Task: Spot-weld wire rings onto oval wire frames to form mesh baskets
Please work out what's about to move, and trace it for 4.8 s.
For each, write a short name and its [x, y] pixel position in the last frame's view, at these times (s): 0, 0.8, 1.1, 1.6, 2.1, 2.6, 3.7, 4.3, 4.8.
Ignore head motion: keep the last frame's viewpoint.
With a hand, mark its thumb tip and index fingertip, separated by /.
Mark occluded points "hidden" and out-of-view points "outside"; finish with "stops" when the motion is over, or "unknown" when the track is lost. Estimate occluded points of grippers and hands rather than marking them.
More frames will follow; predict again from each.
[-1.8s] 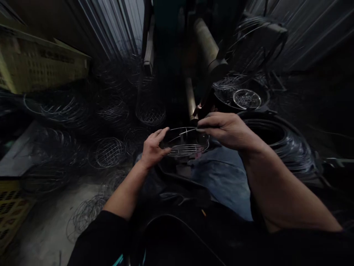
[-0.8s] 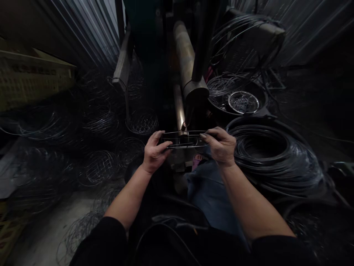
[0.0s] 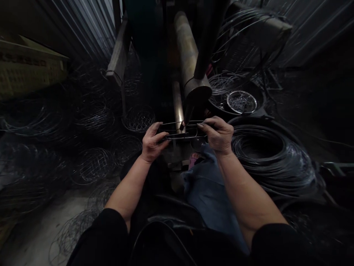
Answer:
wire mesh basket frame with rings: [182, 132] [183, 134] [187, 143] [183, 140] [182, 138] [182, 138] [181, 137] [185, 142] [181, 140]
left hand: [169, 139]/[168, 135] [165, 135]/[156, 122] [185, 161]/[174, 142] [182, 148]/[178, 136] [182, 145]/[177, 132] [181, 144]/[177, 132] [181, 140]/[169, 127] [183, 144]/[172, 130] [178, 141]/[171, 133]
right hand: [199, 124]/[202, 126] [209, 140]/[211, 137] [199, 145]/[201, 146] [191, 146]/[191, 148] [192, 137]/[191, 140] [195, 142]/[197, 140] [192, 134]/[188, 137] [204, 152]/[204, 149] [197, 140]/[192, 144]

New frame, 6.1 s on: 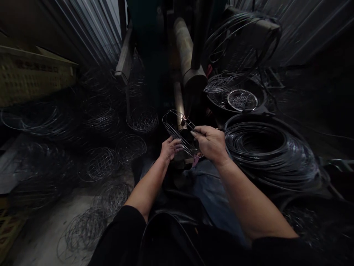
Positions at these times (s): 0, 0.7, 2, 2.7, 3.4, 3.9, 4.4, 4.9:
left hand: [181, 140]/[179, 138] [178, 140]/[175, 137] [183, 139]/[182, 139] [183, 139]/[181, 140] [179, 137]/[182, 142] stops
right hand: [194, 132]/[192, 134] [189, 133]/[186, 136] [203, 143]/[202, 142] [205, 146]/[200, 146] [192, 135]/[189, 137] [192, 128]/[189, 131] [192, 126]/[190, 129] [190, 129]/[189, 133]

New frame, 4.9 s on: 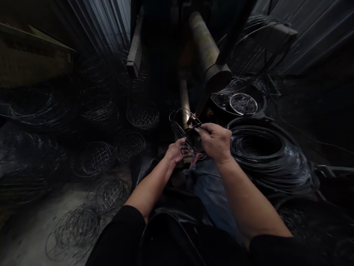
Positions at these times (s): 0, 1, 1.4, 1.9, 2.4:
wire mesh basket frame with rings: [189, 134] [193, 133] [194, 133] [191, 134] [190, 150]
left hand: [184, 139]/[187, 143] [184, 140]/[182, 138] [194, 148]/[190, 132] [191, 146]/[184, 129] [187, 159]/[181, 140]
right hand: [200, 128]/[197, 132] [208, 137]/[208, 134] [213, 153]/[211, 151] [200, 138]/[198, 136] [196, 148]/[195, 145]

